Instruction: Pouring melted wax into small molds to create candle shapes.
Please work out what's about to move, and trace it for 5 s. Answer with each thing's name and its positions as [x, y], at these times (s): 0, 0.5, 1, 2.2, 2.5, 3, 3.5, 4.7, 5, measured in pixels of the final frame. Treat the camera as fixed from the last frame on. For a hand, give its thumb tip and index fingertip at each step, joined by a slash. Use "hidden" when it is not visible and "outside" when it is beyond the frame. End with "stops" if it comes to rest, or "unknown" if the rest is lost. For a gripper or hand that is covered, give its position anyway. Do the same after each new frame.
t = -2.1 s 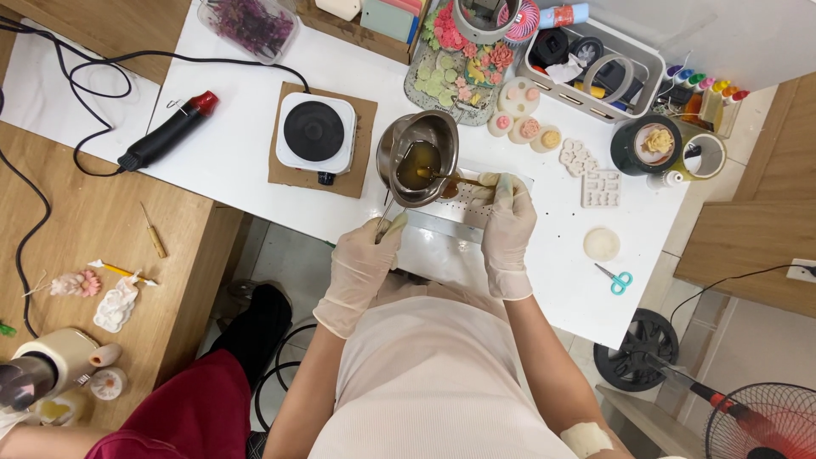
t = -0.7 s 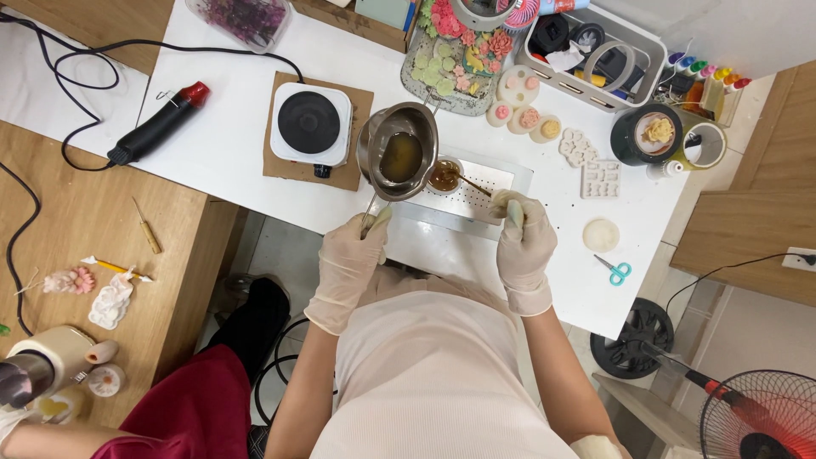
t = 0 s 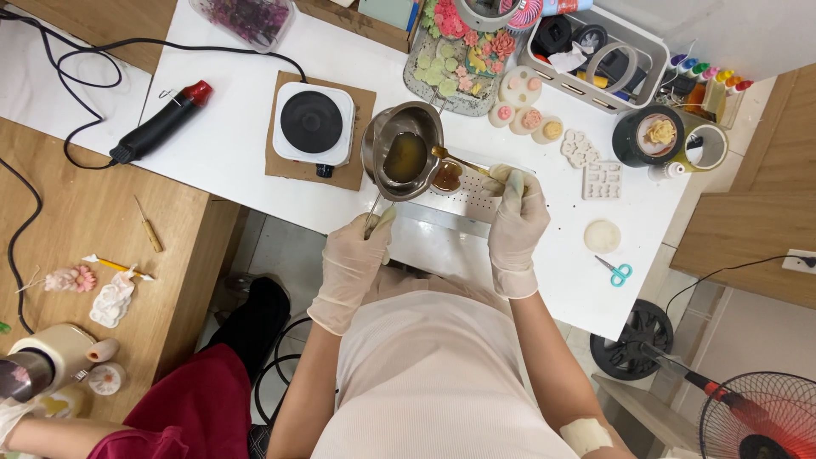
long gold spoon: [469, 164] [452, 158] [451, 160] [474, 194] [482, 181] [456, 157] [455, 156] [485, 186] [478, 191]
right hand: [515, 176]/[499, 173] [486, 163]/[472, 160] [501, 162]/[480, 164] [500, 213]/[500, 213] [522, 192]/[513, 193] [488, 166]/[479, 163] [495, 159]/[476, 159] [535, 194]/[515, 194] [511, 204]/[508, 205]

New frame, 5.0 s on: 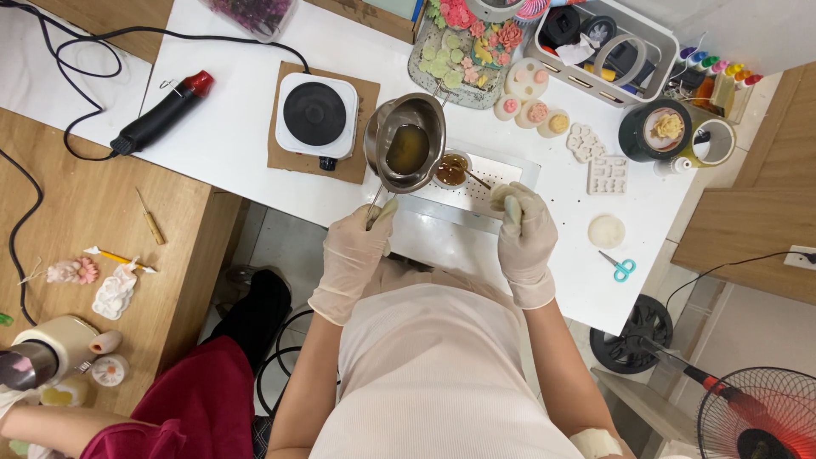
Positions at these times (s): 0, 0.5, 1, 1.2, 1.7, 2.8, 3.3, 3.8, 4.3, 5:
long gold spoon: [479, 181] [471, 163] [456, 153] [455, 152] [448, 150] [486, 183] [482, 186] [477, 160] [457, 149] [451, 145]
right hand: [512, 194]/[510, 196] [518, 172]/[504, 171] [497, 157]/[479, 156] [498, 155]/[477, 157] [498, 152]/[479, 152] [534, 195]/[515, 194] [509, 207]/[509, 204] [531, 171]/[514, 170] [499, 154]/[478, 154] [504, 151]/[483, 150]

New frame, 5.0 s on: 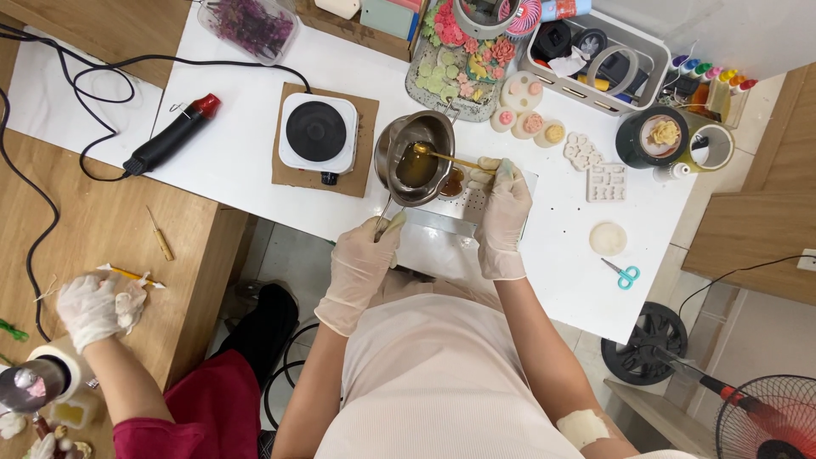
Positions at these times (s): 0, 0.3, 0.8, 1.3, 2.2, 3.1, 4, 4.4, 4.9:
long gold spoon: [454, 159] [471, 173] [486, 192] [476, 196] [461, 164] [472, 173] [481, 192] [482, 179] [456, 162]
right hand: [506, 164]/[486, 164] [527, 178]/[506, 177] [536, 206]/[520, 203] [504, 216]/[505, 213] [499, 169]/[480, 167] [527, 179]/[507, 177] [511, 213]/[510, 212] [529, 190]/[514, 188] [488, 167]/[473, 166]

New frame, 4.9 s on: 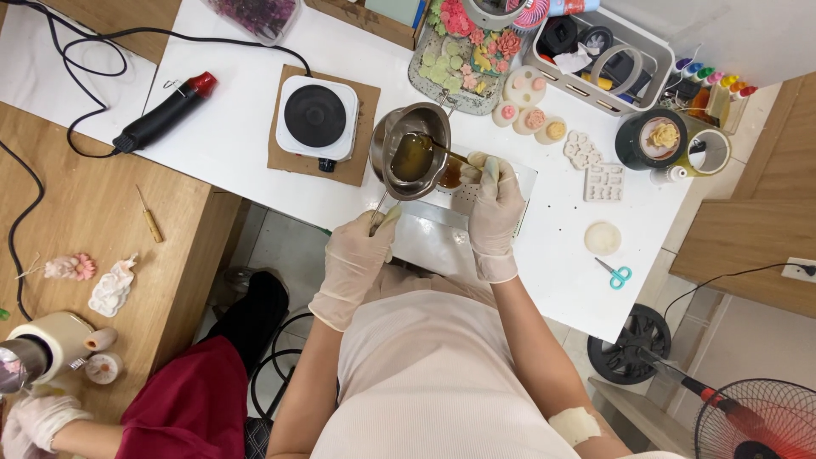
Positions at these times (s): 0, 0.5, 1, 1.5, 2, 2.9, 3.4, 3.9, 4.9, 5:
long gold spoon: [456, 156] [445, 154] [462, 161] [484, 186] [479, 191] [462, 160] [459, 158] [453, 153] [482, 190] [482, 192]
right hand: [489, 162]/[474, 160] [494, 159]/[475, 159] [517, 167]/[497, 168] [537, 193]/[517, 194] [506, 211]/[506, 211] [499, 168]/[481, 165] [501, 160]/[479, 162] [507, 160]/[485, 160] [517, 208]/[513, 204] [508, 214]/[507, 212]

